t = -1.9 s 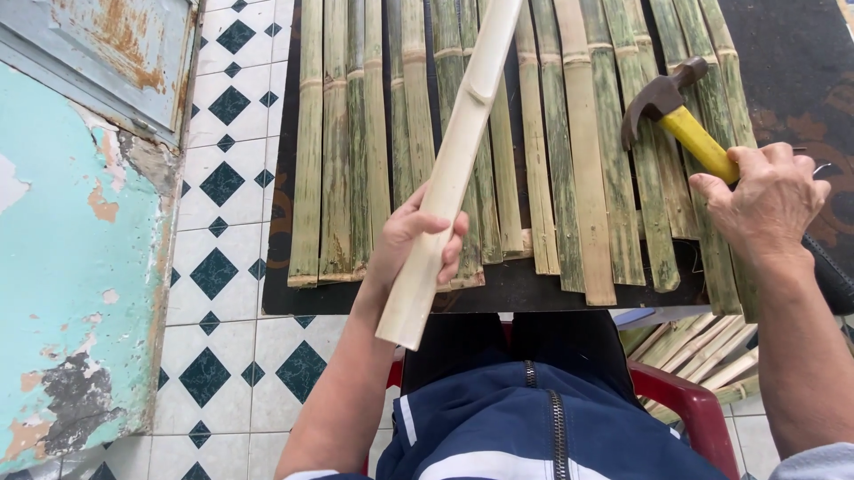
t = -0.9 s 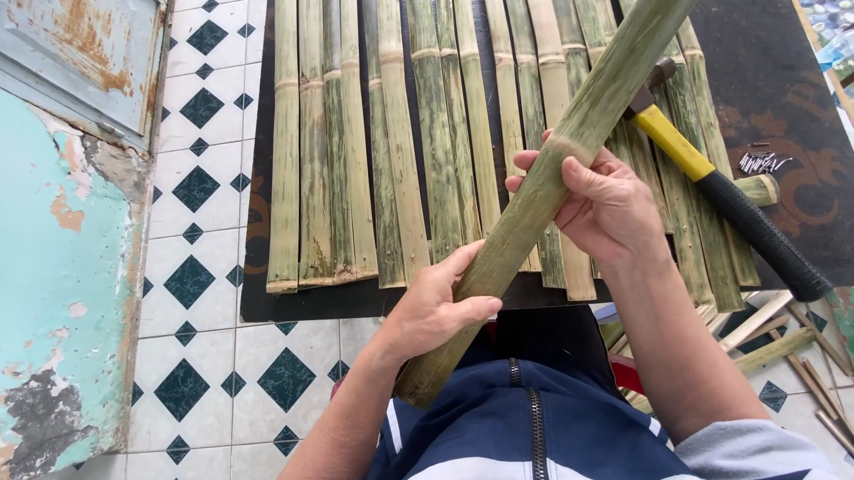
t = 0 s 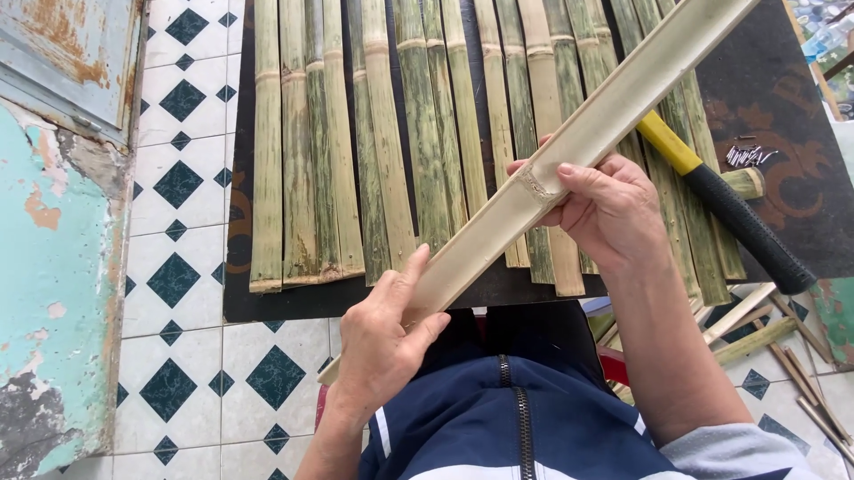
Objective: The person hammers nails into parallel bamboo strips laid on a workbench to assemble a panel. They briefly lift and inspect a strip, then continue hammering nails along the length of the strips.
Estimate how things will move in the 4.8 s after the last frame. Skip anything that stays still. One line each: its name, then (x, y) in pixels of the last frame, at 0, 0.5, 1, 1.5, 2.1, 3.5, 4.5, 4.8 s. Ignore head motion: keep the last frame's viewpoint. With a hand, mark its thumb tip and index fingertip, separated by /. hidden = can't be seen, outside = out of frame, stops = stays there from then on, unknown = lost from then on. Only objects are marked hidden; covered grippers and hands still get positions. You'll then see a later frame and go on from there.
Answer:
wide split bamboo strip: (558, 163) (521, 151) (484, 130) (443, 137) (449, 132) (453, 115) (502, 61) (556, 60)
left hand: (445, 316)/(420, 246) (464, 310)/(466, 279) (437, 243)/(477, 237) (411, 198)/(467, 259) (427, 189)/(461, 232) (474, 223)/(443, 175) (535, 144)/(506, 98) (537, 157)/(529, 108)
right hand: (558, 170)/(540, 144) (523, 127)/(518, 134) (478, 138)/(489, 103) (464, 250)/(446, 243) (453, 262)/(462, 268) (582, 168)/(587, 175) (536, 215)/(550, 174) (580, 216)/(597, 174)

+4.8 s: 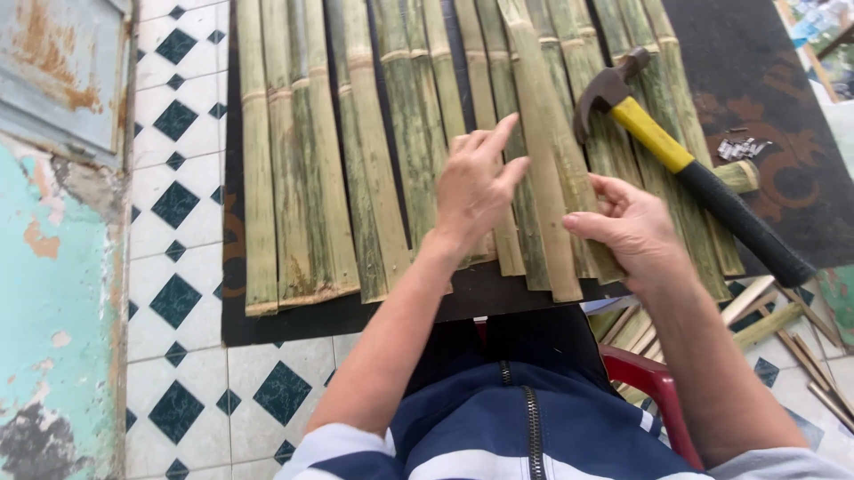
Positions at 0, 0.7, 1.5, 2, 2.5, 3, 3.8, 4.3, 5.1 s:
wide split bamboo strip: (536, 67) (782, 69) (778, 70) (761, 70) (757, 62) stops
left hand: (524, 164)/(513, 115) (473, 212)/(467, 175) (474, 212)/(466, 175) (474, 212)/(467, 175) (475, 211)/(467, 174) (475, 212)/(467, 175) (476, 210)/(468, 173) (476, 209)/(469, 171) (470, 212)/(459, 176)
right hand: (570, 221)/(585, 178) (817, 224)/(847, 182) (813, 189)/(847, 175) (806, 162)/(810, 167) (714, 152)/(747, 130) (729, 142)/(727, 136) (782, 93)/(780, 94) (731, 163)/(745, 156) (729, 163)/(740, 162)

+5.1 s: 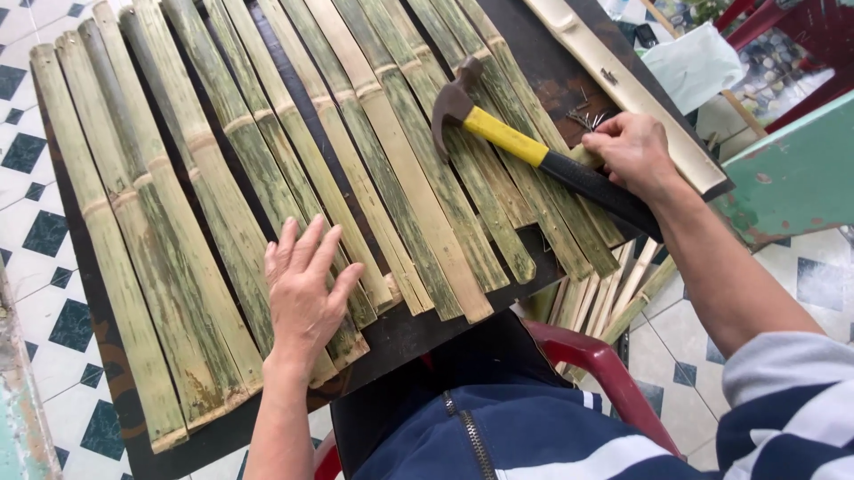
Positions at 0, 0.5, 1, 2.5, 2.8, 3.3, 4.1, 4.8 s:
left hand: (359, 264)/(336, 232) (163, 323)/(109, 336) (139, 305)/(127, 317) (506, 170)/(502, 162) (582, 179)/(568, 166) (565, 172)/(568, 159) (439, 245)/(432, 205) (396, 291)/(383, 253)
right hand: (584, 139)/(594, 135) (580, 136)/(597, 133) (576, 145)/(592, 145) (587, 119)/(589, 107) (589, 140)/(594, 130) (575, 137)/(578, 131) (600, 111)/(608, 113) (591, 115)/(597, 118)

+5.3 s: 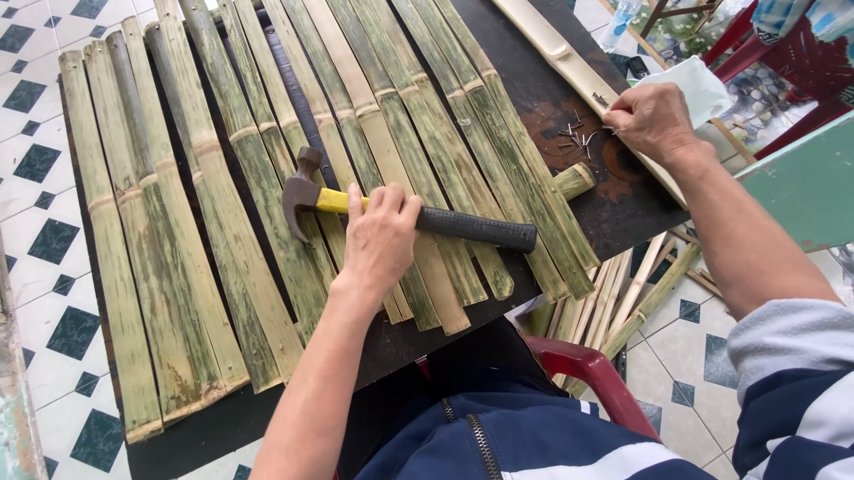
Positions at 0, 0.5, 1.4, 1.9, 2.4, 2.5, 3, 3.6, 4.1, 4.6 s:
claw hammer with yellow and black handle: (403, 215) (403, 216) (317, 213) (343, 200) (350, 198) (349, 199) (346, 198) (342, 203) (410, 235) (480, 304)
left hand: (413, 236)/(415, 205) (406, 208)/(413, 207) (373, 177)/(345, 195) (399, 173)/(378, 180) (399, 172)/(386, 185) (398, 171)/(385, 182) (398, 171)/(384, 177) (391, 171)/(382, 184) (451, 219)/(435, 237) (509, 278)/(482, 284)
right hand: (599, 124)/(603, 118) (563, 133)/(566, 129) (568, 140)/(570, 128) (563, 137)/(571, 139) (628, 125)/(625, 134) (614, 133)/(613, 141) (564, 151)/(570, 143) (568, 146)/(573, 148) (615, 127)/(612, 133) (569, 152)/(568, 151)

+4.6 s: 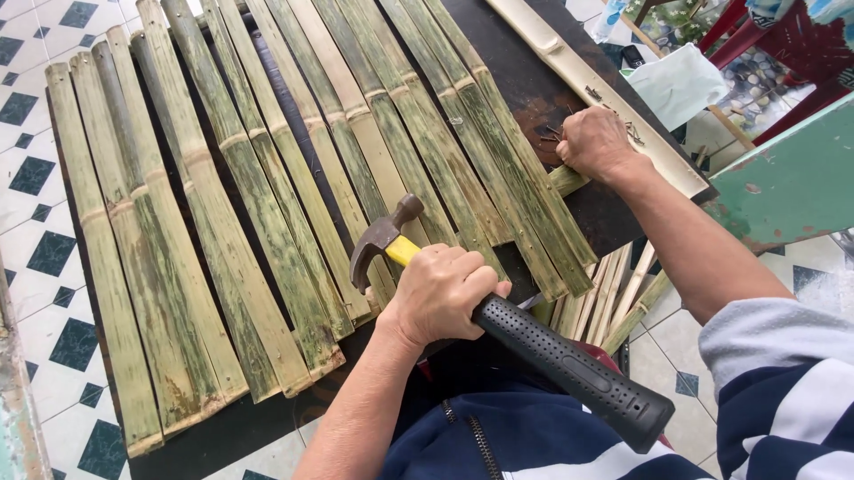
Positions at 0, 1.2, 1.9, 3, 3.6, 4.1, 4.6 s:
claw hammer with yellow and black handle: (478, 308) (491, 315) (470, 299) (385, 197) (338, 187) stops
bunch of small nails: (550, 133) (550, 133) (550, 133) (598, 96) (577, 122) (619, 104) hidden
left hand: (506, 281)/(479, 288) (511, 298)/(493, 300) (503, 279)/(476, 292) (421, 182)/(408, 174) (379, 167)/(353, 155) (370, 167)/(350, 165) (374, 169)/(351, 171)
right hand: (566, 147)/(566, 146) (580, 131)/(580, 132) (576, 135)/(585, 136) (592, 98)/(592, 114) (579, 112)/(584, 116) (619, 111)/(615, 118) (584, 131)/(596, 131)

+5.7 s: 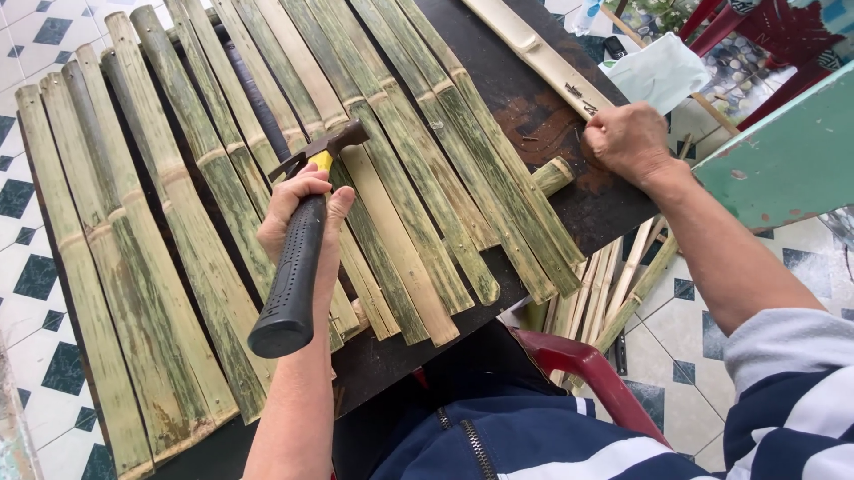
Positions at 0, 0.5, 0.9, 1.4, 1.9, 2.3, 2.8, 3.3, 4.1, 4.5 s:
claw hammer with yellow and black handle: (311, 209) (317, 215) (384, 272) (400, 270) (404, 268) (395, 269) (402, 267) (531, 338) (459, 322) (439, 346)
wide split bamboo strip: (543, 57) (543, 57) (543, 57) (543, 57) (543, 57) (542, 54) (532, 36) (527, 68) stops
bunch of small nails: (588, 107) (588, 107) (588, 107) (588, 107) (588, 107) (601, 119) (575, 93) (558, 98) (558, 98) hidden
left hand: (352, 184)/(328, 189) (361, 195)/(342, 197) (437, 253)/(418, 251) (457, 256)/(437, 254) (455, 257)/(442, 251) (444, 257)/(432, 250) (458, 257)/(437, 247) (531, 339)/(563, 301) (315, 342)/(311, 340) (324, 329)/(324, 330)
right hand: (589, 128)/(589, 128) (577, 138)/(583, 140) (610, 134)/(610, 134) (536, 143)/(537, 146) (625, 115)/(627, 129) (612, 152)/(634, 116) (582, 126)/(608, 97) (516, 263)/(484, 303) (447, 339)/(429, 282) (420, 359)/(399, 326)

